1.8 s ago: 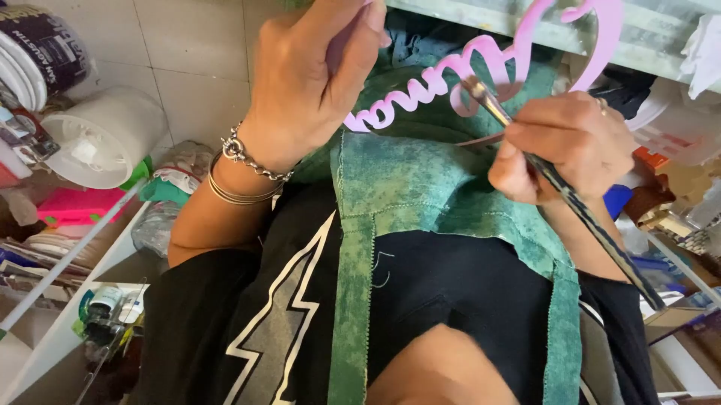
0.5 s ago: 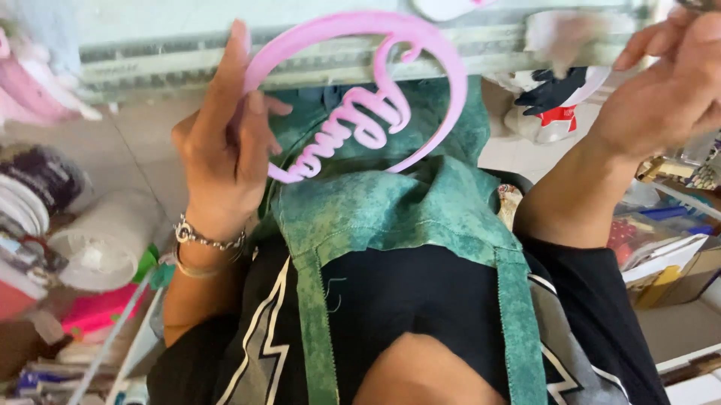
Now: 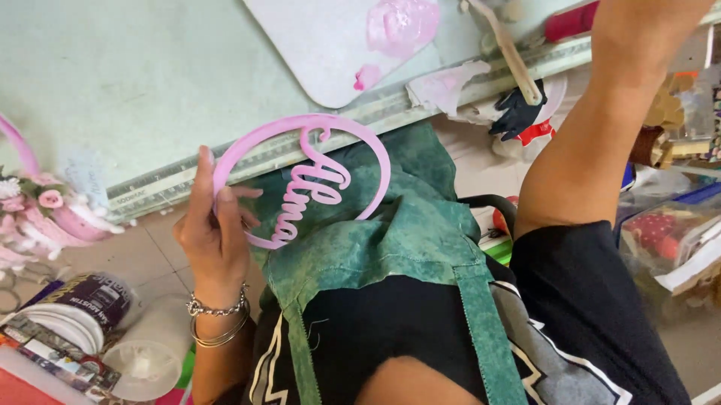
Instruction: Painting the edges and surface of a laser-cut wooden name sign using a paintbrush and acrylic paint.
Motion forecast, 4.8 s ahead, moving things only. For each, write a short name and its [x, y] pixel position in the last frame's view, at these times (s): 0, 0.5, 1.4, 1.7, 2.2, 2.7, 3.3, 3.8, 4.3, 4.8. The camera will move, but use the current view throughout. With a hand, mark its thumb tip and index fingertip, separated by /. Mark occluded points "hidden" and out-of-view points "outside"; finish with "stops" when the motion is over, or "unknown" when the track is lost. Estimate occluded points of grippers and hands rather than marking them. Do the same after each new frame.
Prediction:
pink round wooden name sign: [302, 182] [305, 181] [308, 175] [305, 171] [308, 173] [306, 175] [302, 180] [292, 184] stops
flat paintbrush with dark handle: hidden hidden [549, 117] [512, 105] [469, 77] [468, 71] [515, 130] [414, 218] [402, 211] [399, 220]
left hand: [221, 192]/[202, 153] [225, 193]/[207, 151] [227, 188]/[208, 155] [226, 187]/[209, 155] [230, 190]/[211, 157] [229, 190]/[209, 158] [232, 193]/[224, 166] [230, 200]/[245, 199] stops

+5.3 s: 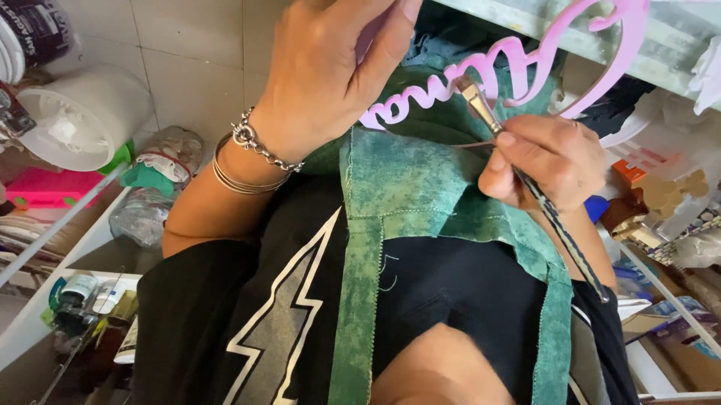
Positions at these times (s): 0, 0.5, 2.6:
flat paintbrush with dark handle: [534, 189] [521, 177] [529, 181]

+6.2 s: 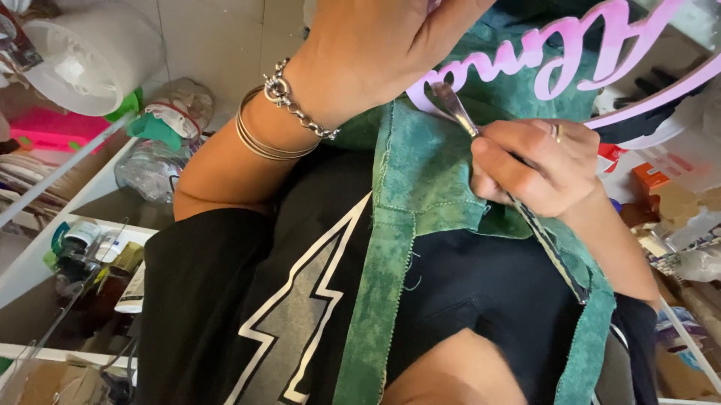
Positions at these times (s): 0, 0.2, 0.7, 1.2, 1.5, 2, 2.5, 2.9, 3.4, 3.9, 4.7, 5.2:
pink round wooden name sign: hidden hidden hidden [610, 23] outside [556, 8] [603, 6] [602, 13] [610, 6] [611, 6] [621, 0] [628, 2]
flat paintbrush with dark handle: [509, 194] [505, 192] [494, 185] [571, 221] outside outside [694, 224] [545, 175] [549, 178] [544, 176] [589, 164] [596, 182]
right hand: [499, 156]/[481, 150] [497, 149]/[476, 147] [480, 154]/[467, 144] [541, 202]/[550, 182] outside outside outside/[653, 158] [517, 147]/[534, 133] [517, 141]/[531, 129] [513, 137]/[525, 130] [563, 133]/[594, 117] [571, 146]/[603, 127]

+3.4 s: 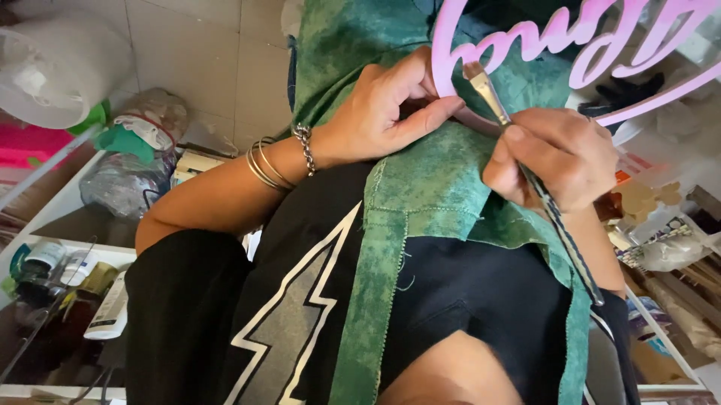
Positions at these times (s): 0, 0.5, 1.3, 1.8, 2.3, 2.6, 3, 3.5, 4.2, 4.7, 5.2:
pink round wooden name sign: [580, 25] [580, 25] [589, 20] [595, 21] stops
flat paintbrush with dark handle: [534, 182] [529, 181] [569, 168] [576, 185] [577, 175] [584, 186] [636, 168] [638, 169] [694, 180] [658, 173] [640, 179]
left hand: [455, 103]/[440, 92] [456, 103]/[452, 78] [454, 103]/[464, 54] [453, 102]/[456, 67] [452, 103]/[457, 69] [452, 104]/[451, 78] [450, 102]/[450, 80] [449, 100]/[445, 85] stops
right hand: [502, 148]/[515, 136] [498, 145]/[509, 138] [543, 140]/[572, 125] [551, 152]/[579, 134] [558, 136]/[584, 129] [559, 151]/[586, 140] [613, 131]/[628, 116] [619, 127]/[621, 115] [675, 140]/[675, 118] [634, 128]/[630, 119] [615, 133]/[594, 142]

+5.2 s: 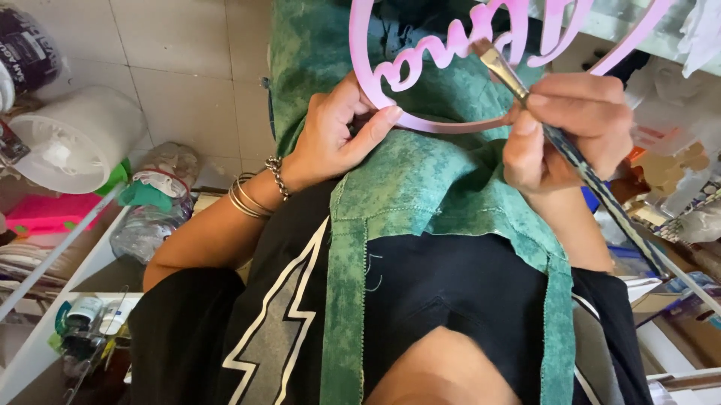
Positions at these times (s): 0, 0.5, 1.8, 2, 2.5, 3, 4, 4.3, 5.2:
flat paintbrush with dark handle: [571, 158] [556, 161] [600, 152] [595, 156] [628, 186] [624, 145] [629, 139] [604, 129] [641, 168]
right hand: [532, 119]/[529, 130] [516, 122]/[518, 140] [567, 115]/[569, 102] [564, 119]/[571, 104] [603, 165]/[618, 151] [601, 118]/[612, 96] [595, 101]/[610, 85] [575, 89]/[592, 74] [622, 123]/[630, 118]

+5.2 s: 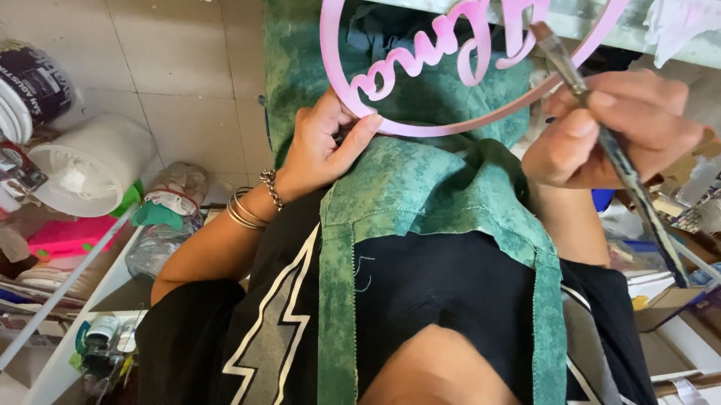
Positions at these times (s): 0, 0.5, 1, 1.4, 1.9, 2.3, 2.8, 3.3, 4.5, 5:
pink round wooden name sign: [471, 25] [472, 24] [461, 18] outside outside outside outside stops
flat paintbrush with dark handle: [614, 154] [654, 150] outside outside outside outside [620, 170] [608, 189] hidden outside
small magenta paint bottle: hidden hidden hidden hidden outside [695, 75] [562, 160] [566, 172] hidden outside
left hand: [374, 122]/[364, 110] [374, 121]/[368, 103] [368, 119]/[357, 112] [343, 125]/[339, 123] [276, 111]/[270, 106] [264, 102]/[282, 93] [485, 213]/[503, 191] [533, 213]/[562, 184] [481, 246]/[537, 202] [401, 180]/[437, 135]
right hand: [590, 113]/[599, 107] [586, 152]/[624, 97] outside outside outside unknown

